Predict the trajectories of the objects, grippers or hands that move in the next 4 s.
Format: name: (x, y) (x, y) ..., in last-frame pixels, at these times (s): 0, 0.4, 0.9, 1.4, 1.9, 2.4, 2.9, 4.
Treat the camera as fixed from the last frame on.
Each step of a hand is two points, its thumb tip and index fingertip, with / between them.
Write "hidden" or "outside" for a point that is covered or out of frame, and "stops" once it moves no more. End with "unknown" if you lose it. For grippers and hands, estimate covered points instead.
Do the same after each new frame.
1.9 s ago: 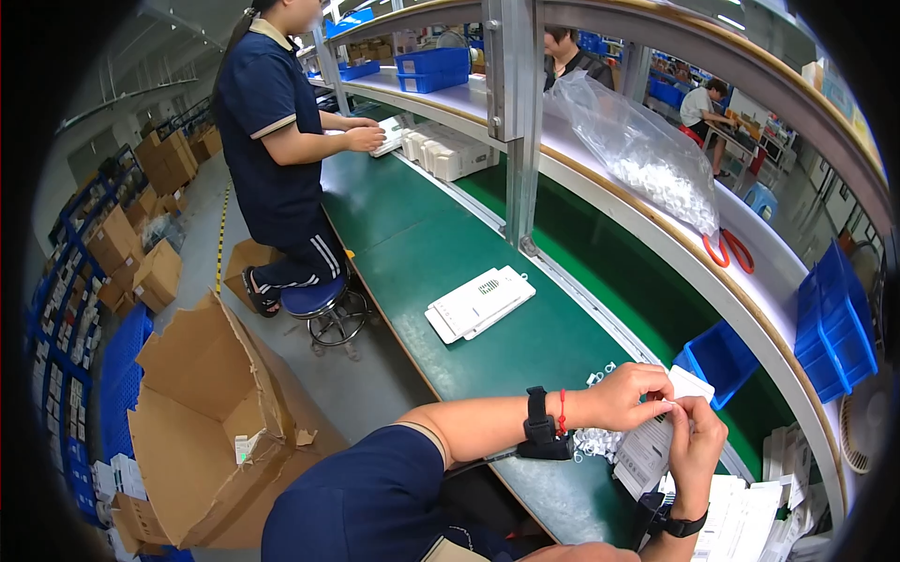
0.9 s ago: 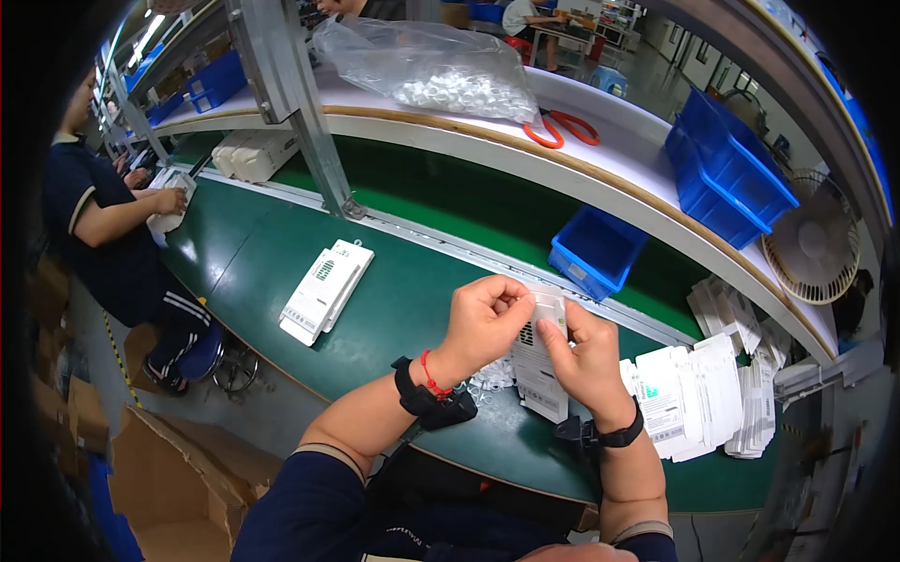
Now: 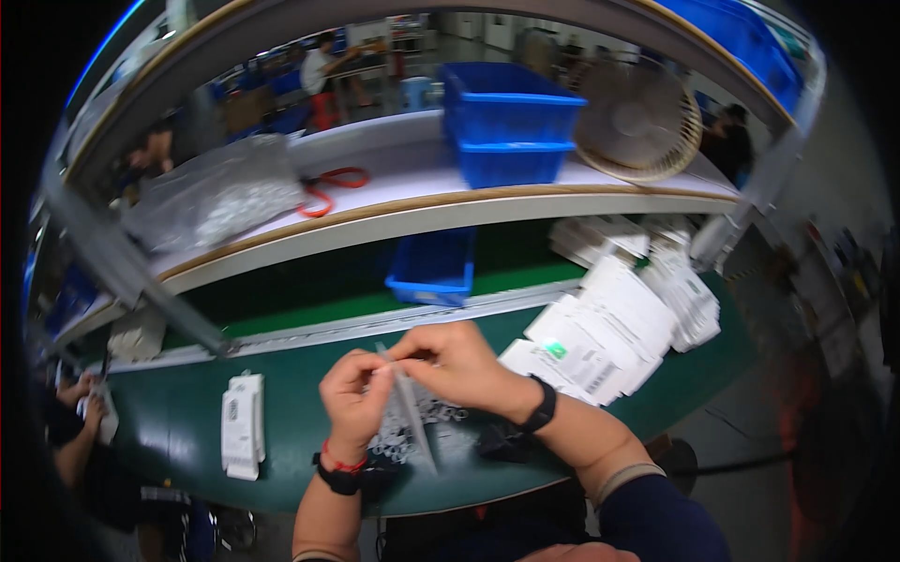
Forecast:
white battery packaging box: (409, 407) (427, 404) (425, 402) (386, 363) (370, 385) (392, 397) (388, 402) (393, 394)
left hand: (385, 371)/(384, 370) (420, 381)/(398, 339) (420, 362)/(416, 350) (352, 335)/(357, 322) (292, 386)/(367, 305) (356, 389)/(406, 322) (353, 402)/(412, 326) (357, 412)/(391, 307)
right hand: (400, 365)/(393, 359) (431, 358)/(431, 348) (441, 338)/(446, 330) (421, 337)/(421, 342) (408, 373)/(417, 384) (415, 365)/(390, 345) (412, 372)/(391, 345) (416, 353)/(431, 358)

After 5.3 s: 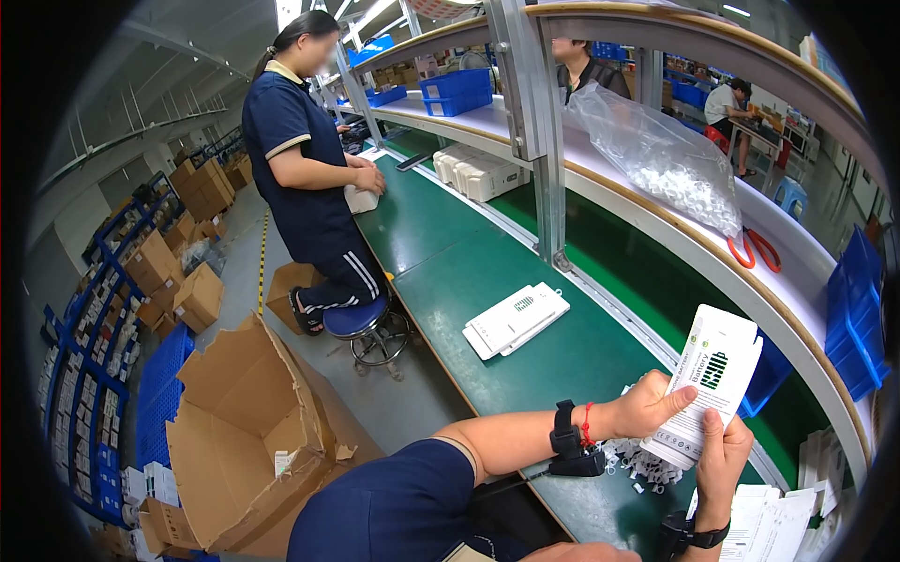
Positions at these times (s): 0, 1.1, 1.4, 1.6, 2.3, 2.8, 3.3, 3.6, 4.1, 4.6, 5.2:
white battery packaging box: (705, 386) (681, 394) (681, 397) (680, 396) (680, 398) (680, 397) (678, 396) (679, 398) (682, 417) (678, 380) (677, 383)
left hand: (693, 396)/(708, 397) (680, 352)/(700, 382) (679, 353)/(699, 385) (678, 352)/(700, 384) (678, 351)/(699, 384) (680, 352)/(698, 385) (680, 351)/(697, 384) (678, 354)/(694, 385) (686, 398)/(687, 384) (673, 420)/(694, 327) (671, 423)/(691, 350)
right hand: (710, 411)/(698, 409) (687, 417)/(677, 422) (687, 418)/(677, 426) (686, 418)/(678, 423) (684, 420)/(676, 424) (685, 418)/(674, 426) (691, 415)/(676, 425) (689, 416)/(675, 427) (713, 411)/(704, 409) (688, 409)/(692, 381) (693, 412)/(708, 374)

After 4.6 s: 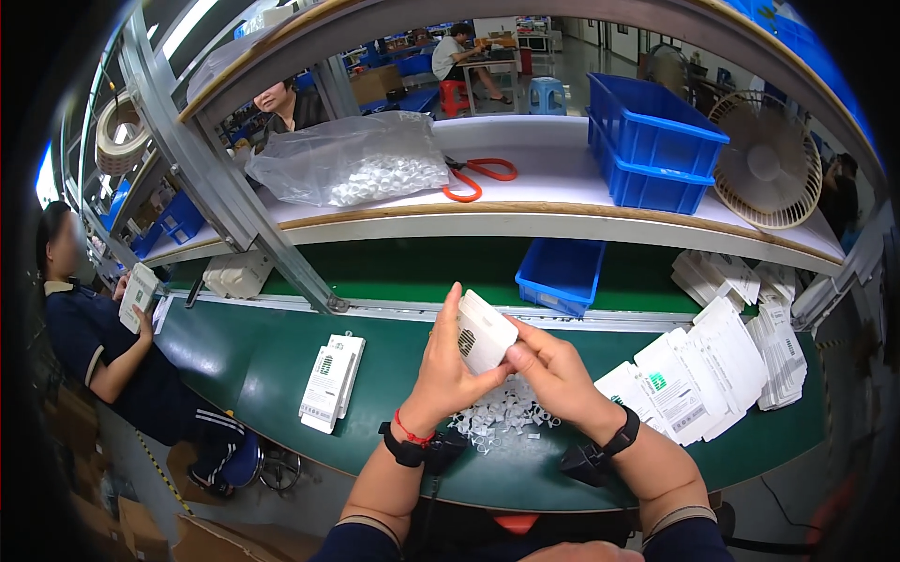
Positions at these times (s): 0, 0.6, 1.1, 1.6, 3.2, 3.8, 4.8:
white battery packaging box: (481, 337) (480, 340) (474, 348) (475, 354) (497, 328) (326, 363) (324, 378)
left hand: (508, 368)/(459, 286) (509, 371)/(471, 307) (508, 371)/(473, 303) (509, 378)/(509, 320) (517, 358)/(476, 298) (359, 373)/(309, 348) (519, 361)/(523, 351)
right hand: (509, 354)/(498, 326) (515, 353)/(506, 311) (511, 360)/(496, 324) (508, 357)/(510, 338) (520, 344)/(540, 273) (574, 336)/(577, 326) (602, 409)/(634, 370)

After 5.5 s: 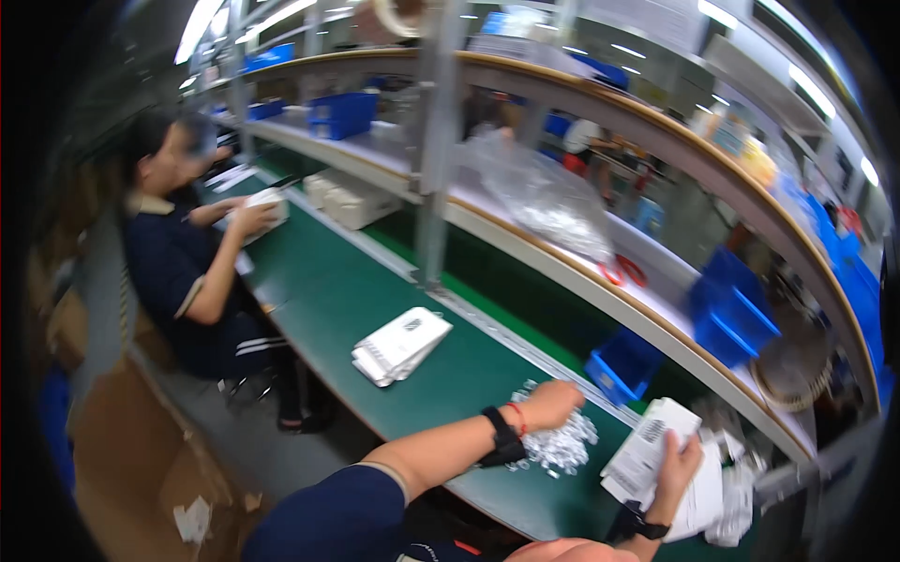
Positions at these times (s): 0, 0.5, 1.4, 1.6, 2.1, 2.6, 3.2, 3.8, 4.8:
white battery packaging box: (650, 452) (622, 444) (587, 459) (580, 449) (588, 455) (595, 464) (599, 457) (589, 455) (590, 453)
left hand: (566, 409)/(572, 409) (572, 415)/(577, 413) (594, 431)/(607, 429) (586, 428)/(605, 413) (590, 429)/(600, 421) (596, 417)/(602, 413) (601, 421)/(602, 418) (600, 435)/(602, 430) (600, 435)/(596, 432)
right hand: (667, 436)/(672, 432) (648, 426)/(648, 409) (604, 436)/(602, 430) (593, 431)/(595, 421) (597, 434)/(599, 432) (611, 441)/(612, 440) (622, 436)/(626, 439) (608, 437)/(611, 432) (626, 429)/(637, 408)

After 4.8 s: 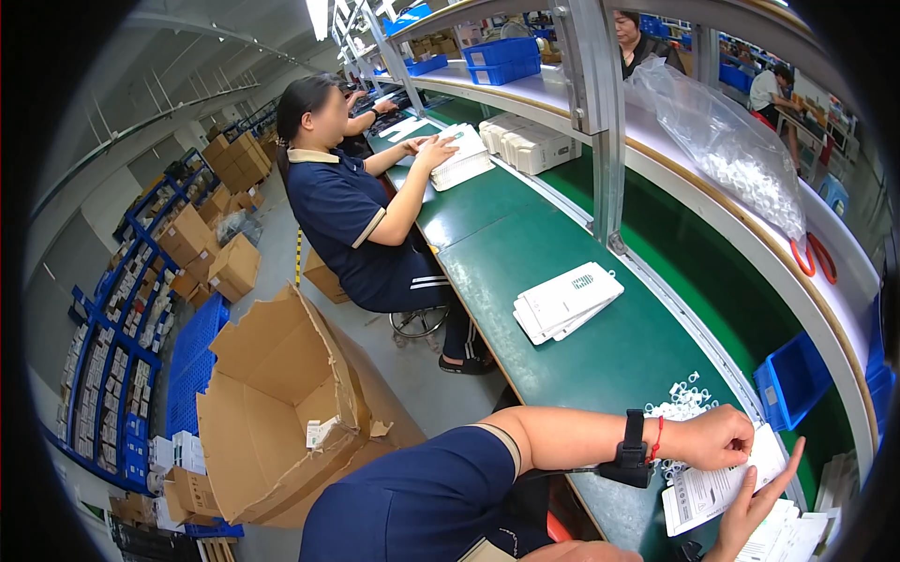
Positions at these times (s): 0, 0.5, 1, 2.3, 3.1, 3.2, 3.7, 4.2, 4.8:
white battery packaging box: (720, 481) (718, 479) (707, 487) (697, 493) (700, 502) (695, 507) (705, 491) (726, 466) (729, 441)
left hand: (740, 462)/(738, 457) (737, 438)/(736, 437) (738, 448)/(735, 447) (742, 449)/(736, 448) (744, 469)/(742, 463) (742, 473)/(742, 468) (736, 489)/(768, 443) (748, 452)/(764, 423) (740, 418)/(781, 404)
right hand: (766, 466)/(786, 442) (739, 465)/(748, 451) (727, 471)/(735, 452) (734, 471)/(741, 456) (744, 487)/(753, 468) (746, 484)/(754, 474) (757, 482)/(765, 491) (767, 470)/(768, 460) (732, 463)/(719, 450)

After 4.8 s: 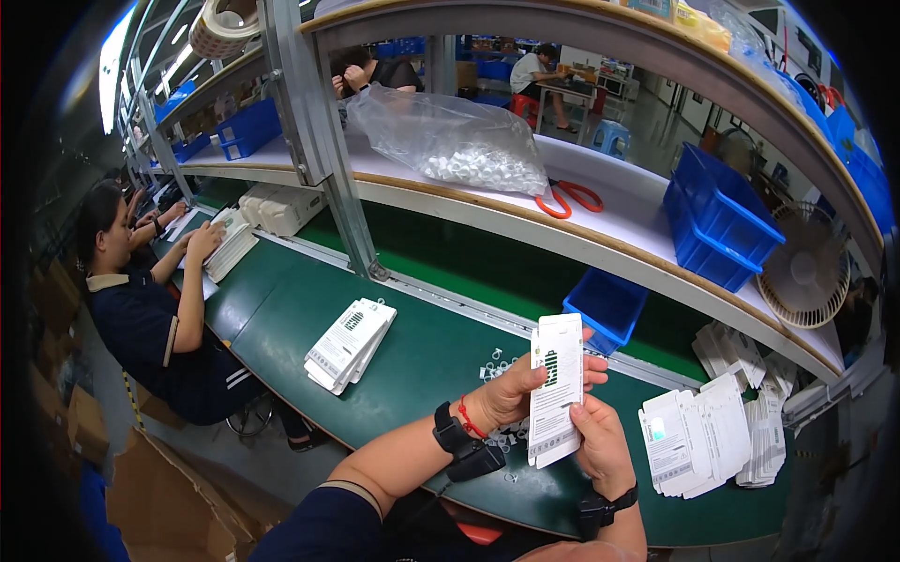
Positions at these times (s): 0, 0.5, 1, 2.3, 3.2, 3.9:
white battery packaging box: (555, 389) (562, 393) (591, 377) (581, 384) (564, 373) (551, 378)
left hand: (539, 371)/(592, 333) (558, 385)/(596, 346) (581, 381)/(586, 391) (573, 370)/(581, 388) (567, 406)/(580, 329) (561, 411)/(583, 342)
right hand: (576, 402)/(555, 399) (577, 407)/(555, 411) (604, 396)/(582, 396) (589, 402)/(574, 398) (600, 395)/(584, 385) (585, 399)/(589, 367)

